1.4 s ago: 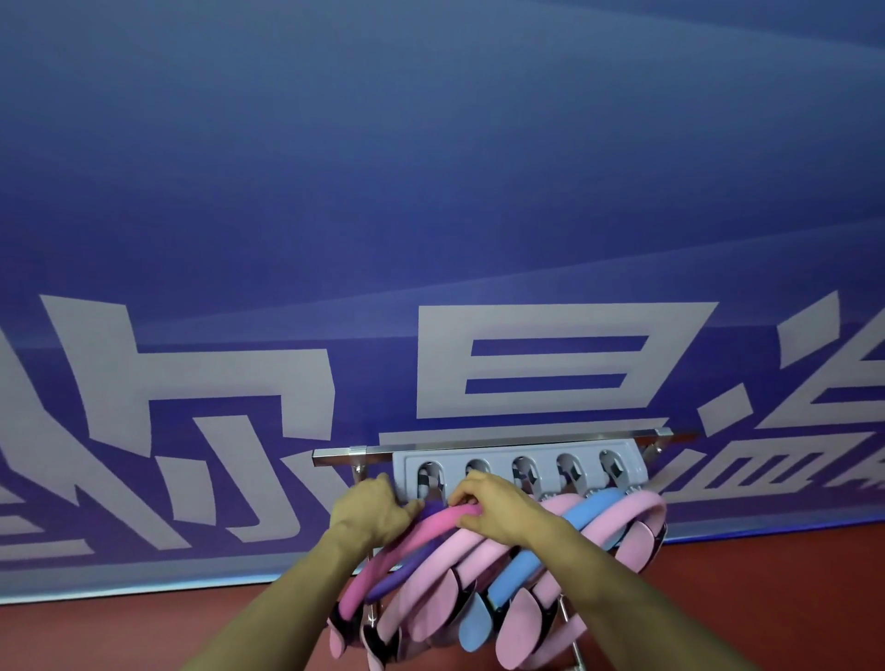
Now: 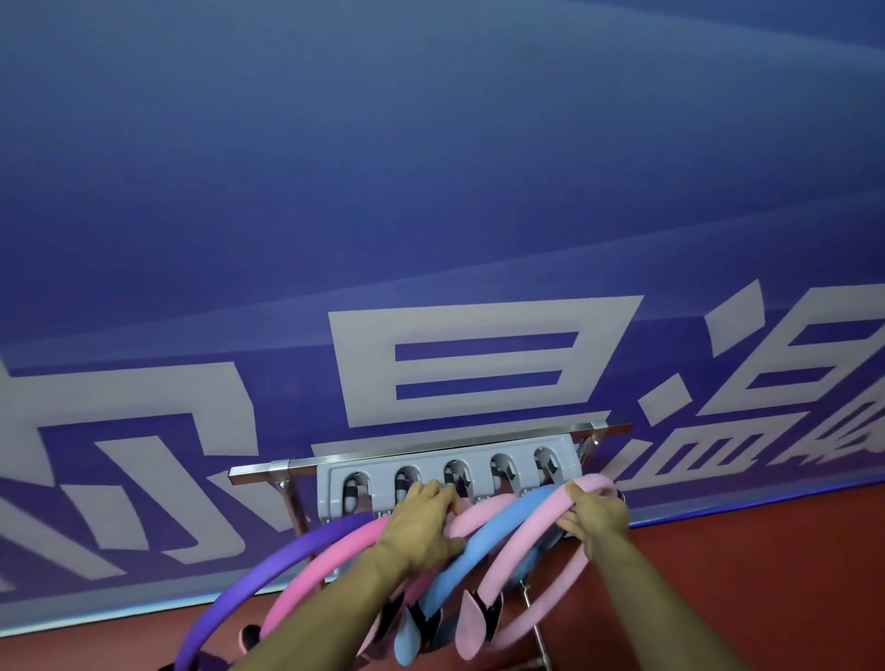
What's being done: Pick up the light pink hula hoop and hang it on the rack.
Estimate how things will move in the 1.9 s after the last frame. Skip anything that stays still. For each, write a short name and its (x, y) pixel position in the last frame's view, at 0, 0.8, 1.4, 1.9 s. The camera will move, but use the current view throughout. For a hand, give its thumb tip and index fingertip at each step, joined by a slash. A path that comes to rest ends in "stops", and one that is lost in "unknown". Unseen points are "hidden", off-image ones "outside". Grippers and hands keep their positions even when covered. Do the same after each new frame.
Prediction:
light pink pilates ring: (532, 533) (542, 541) (526, 556) (526, 556)
left hand: (463, 540)/(456, 510) (467, 544)/(457, 513) (476, 529)/(466, 503) (479, 531)/(473, 503)
right hand: (565, 490)/(573, 495) (602, 482)/(601, 497) (522, 532)/(505, 509) (520, 531)/(505, 513)

